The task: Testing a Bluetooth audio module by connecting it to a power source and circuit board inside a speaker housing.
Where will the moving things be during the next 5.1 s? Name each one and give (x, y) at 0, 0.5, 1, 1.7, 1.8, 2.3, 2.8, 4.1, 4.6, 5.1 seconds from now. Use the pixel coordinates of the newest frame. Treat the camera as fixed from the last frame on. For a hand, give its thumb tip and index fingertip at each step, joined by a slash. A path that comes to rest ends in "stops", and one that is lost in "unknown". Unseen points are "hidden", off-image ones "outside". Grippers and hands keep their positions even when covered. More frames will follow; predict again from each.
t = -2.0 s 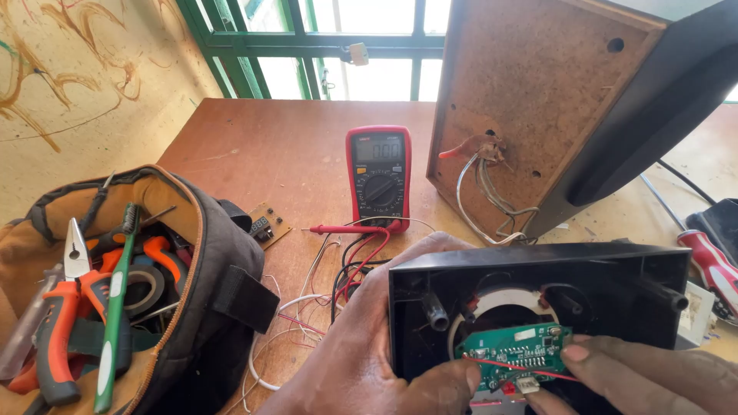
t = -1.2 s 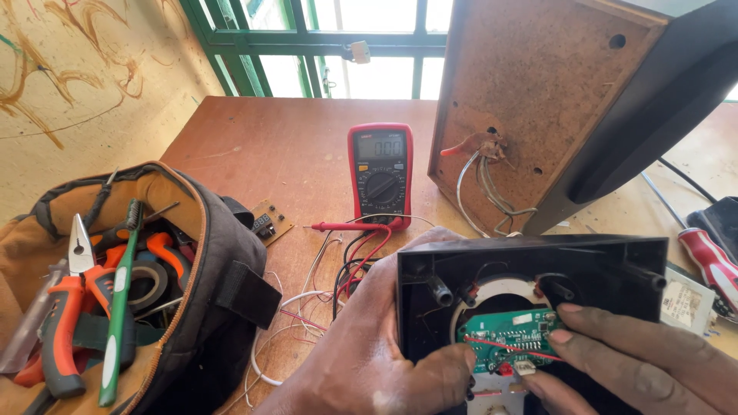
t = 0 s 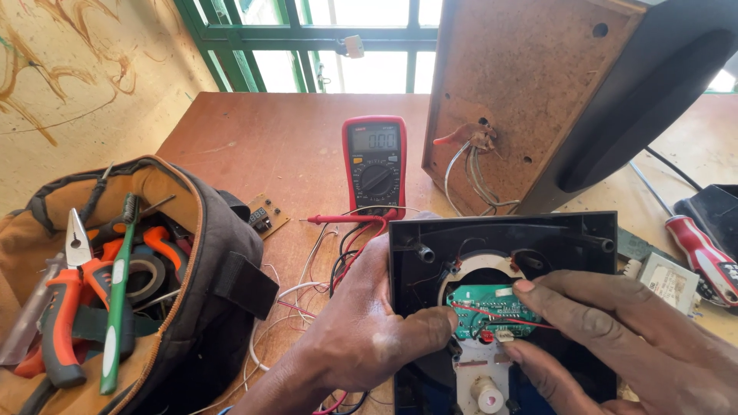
black plastic speaker front panel: (498, 352) (488, 353) (483, 360) (488, 388) (489, 388) (488, 383) (486, 382) (477, 375) stops
small green Bluetooth audio module: (494, 312) (486, 304) (478, 308) (486, 316) (487, 316) (487, 315) (486, 315) (479, 315) stops
left hand: (460, 317)/(480, 262) (468, 312)/(479, 265) (451, 317)/(462, 270) (442, 323)/(446, 293) (444, 322)/(448, 292) (447, 317)/(453, 283) (447, 315)/(452, 282) (446, 311)/(454, 280) (446, 313)/(457, 279) (449, 311)/(465, 273)
right hand: (514, 332)/(515, 275) (510, 325)/(508, 273) (501, 336)/(498, 290) (513, 348)/(498, 307) (514, 348)/(499, 310) (508, 348)/(494, 302) (506, 350)/(493, 298) (492, 347)/(487, 305) (490, 347)/(483, 304) (493, 344)/(483, 300)

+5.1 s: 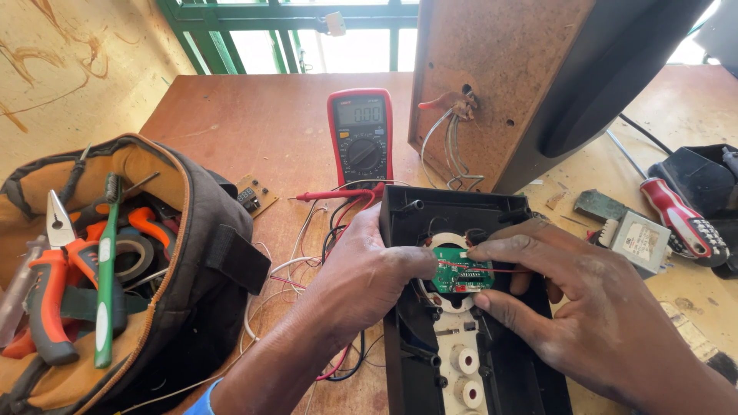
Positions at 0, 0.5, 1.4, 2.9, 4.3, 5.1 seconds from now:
black plastic speaker front panel: (461, 327) (462, 327) (463, 327) (400, 303) (408, 322) (324, 232)
small green Bluetooth audio module: (461, 271) (461, 271) (466, 272) (408, 248) (421, 255) (534, 184)
rectangular green circuit board: hidden hidden hidden (546, 225) (478, 233) (478, 233)
left hand: (434, 269)/(449, 234) (432, 271)/(448, 233) (434, 270)/(451, 236) (374, 242)/(393, 202) (391, 236)/(409, 203) (250, 133)/(255, 125)
right hand: (478, 301)/(467, 261) (475, 302)/(467, 261) (485, 320)/(482, 247) (556, 232)/(580, 221) (433, 290)/(429, 226) (558, 214)/(524, 168)

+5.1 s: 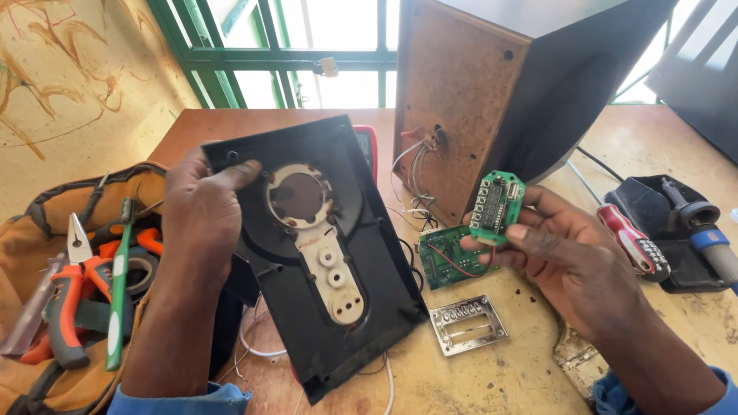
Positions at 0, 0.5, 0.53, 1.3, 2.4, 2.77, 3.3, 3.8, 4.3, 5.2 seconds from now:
black plastic speaker front panel: (317, 248) (324, 255) (323, 255) (333, 260) (347, 268) (345, 269) (317, 223) outside outside outside
small green Bluetooth audio module: (496, 207) (503, 209) (502, 210) (493, 242) (509, 269) (502, 271) (519, 249) (499, 274) (505, 263) (504, 271)
left hand: (256, 164)/(261, 157) (253, 172)/(255, 151) (254, 172)/(255, 152) (267, 173)/(251, 149) (267, 180)/(249, 151) (281, 188)/(295, 171) (205, 122)/(217, 114) outside outside (392, 22)/outside
right hand: (514, 232)/(488, 194) (524, 232)/(498, 191) (524, 232)/(498, 192) (505, 264)/(478, 224) (528, 285)/(484, 246) (519, 281)/(485, 241) (538, 268)/(498, 230) (512, 285)/(480, 258) (524, 278)/(482, 246) (522, 292)/(483, 258)

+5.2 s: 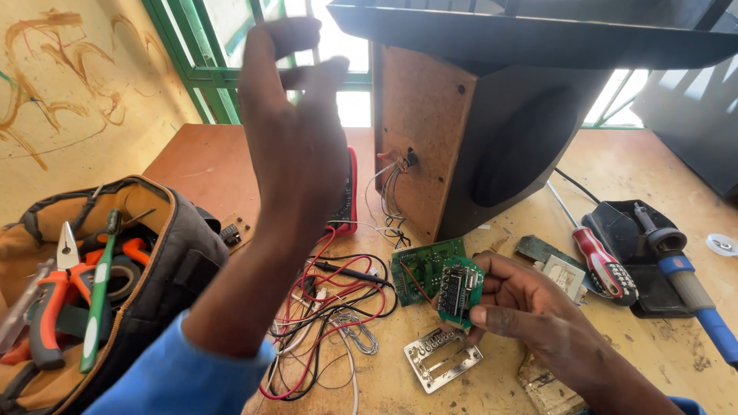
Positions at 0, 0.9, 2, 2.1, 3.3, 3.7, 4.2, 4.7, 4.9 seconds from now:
small green Bluetooth audio module: (459, 293) (431, 316) (409, 334) (404, 332) (403, 349) (405, 348) (409, 336) (417, 336) (405, 332)
left hand: (336, 65)/(324, 41) (422, 350)/(408, 283) (384, 305)/(393, 324) (384, 307)/(393, 326) (383, 329)/(389, 339) (381, 329)/(391, 339) (387, 334)/(387, 329) (389, 343)/(389, 333) (380, 336)/(404, 325)
right hand: (472, 314)/(444, 279) (459, 332)/(443, 305) (436, 336)/(432, 320) (458, 309)/(454, 296) (556, 129)/(533, 147) (570, 125)/(573, 160) (619, 148)/(601, 141) (443, 347)/(430, 313) (439, 338)/(424, 309)

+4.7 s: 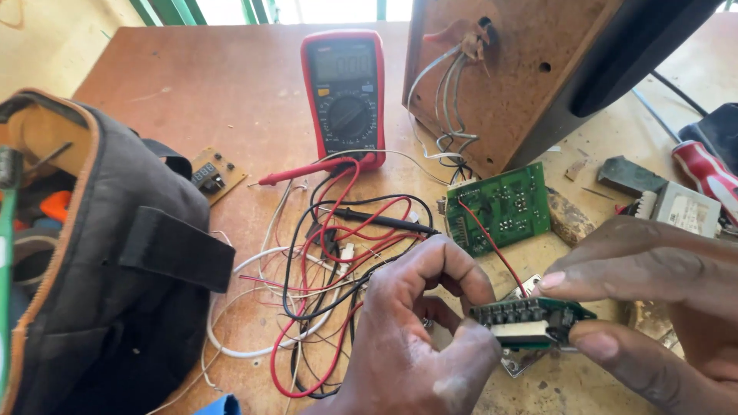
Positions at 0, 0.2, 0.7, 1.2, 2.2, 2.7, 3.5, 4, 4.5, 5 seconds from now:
small green Bluetooth audio module: (528, 320) (523, 323) (524, 349) (524, 345) (535, 308) (510, 334) (495, 301) (505, 296) (504, 308) (531, 334)
left hand: (476, 329)/(476, 314) (514, 352)/(519, 312) (569, 372)/(524, 326) (564, 361)/(522, 325) (516, 331)/(531, 285) (450, 309)/(503, 327) (455, 262)/(476, 305) (465, 287)/(476, 318) (475, 290)/(457, 321) (481, 287)/(446, 336)
right hand: (583, 340)/(547, 285) (577, 328)/(535, 279) (615, 356)/(556, 301) (614, 348)/(554, 293) (588, 258)/(528, 244) (576, 303)/(534, 279) unknown

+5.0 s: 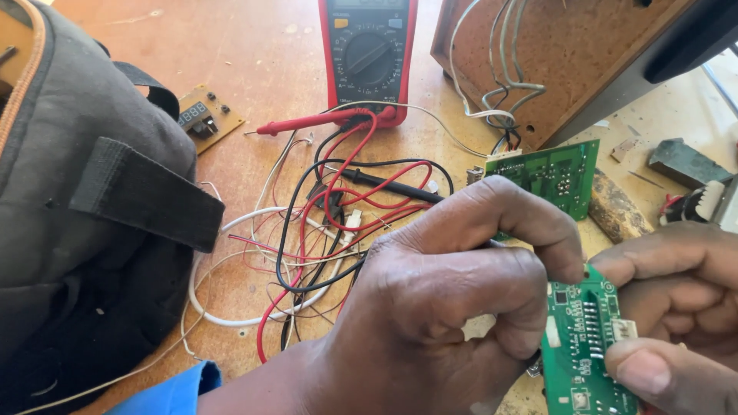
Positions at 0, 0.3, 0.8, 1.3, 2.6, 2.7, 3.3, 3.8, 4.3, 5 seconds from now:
small green Bluetooth audio module: (586, 344) (584, 344) (582, 345) (579, 341) (610, 257) (599, 259) (609, 234) (615, 220) (574, 225) (541, 252)
left hand: (548, 286)/(502, 349) (554, 285)/(505, 344) (558, 284)/(514, 338) (557, 286)/(511, 340) (589, 318)/(543, 339) (576, 308)/(534, 339) (555, 299)/(541, 307) (555, 281)/(528, 282) (551, 298)/(527, 275) (550, 266)/(545, 255)
right hand: (617, 352)/(595, 268) (614, 360)/(604, 271) (610, 368)/(605, 271) (606, 361)/(602, 273) (621, 286)/(664, 242) (615, 279)/(667, 247) (645, 233)/(677, 219) (654, 229)/(683, 213) (604, 238)/(626, 215) outside

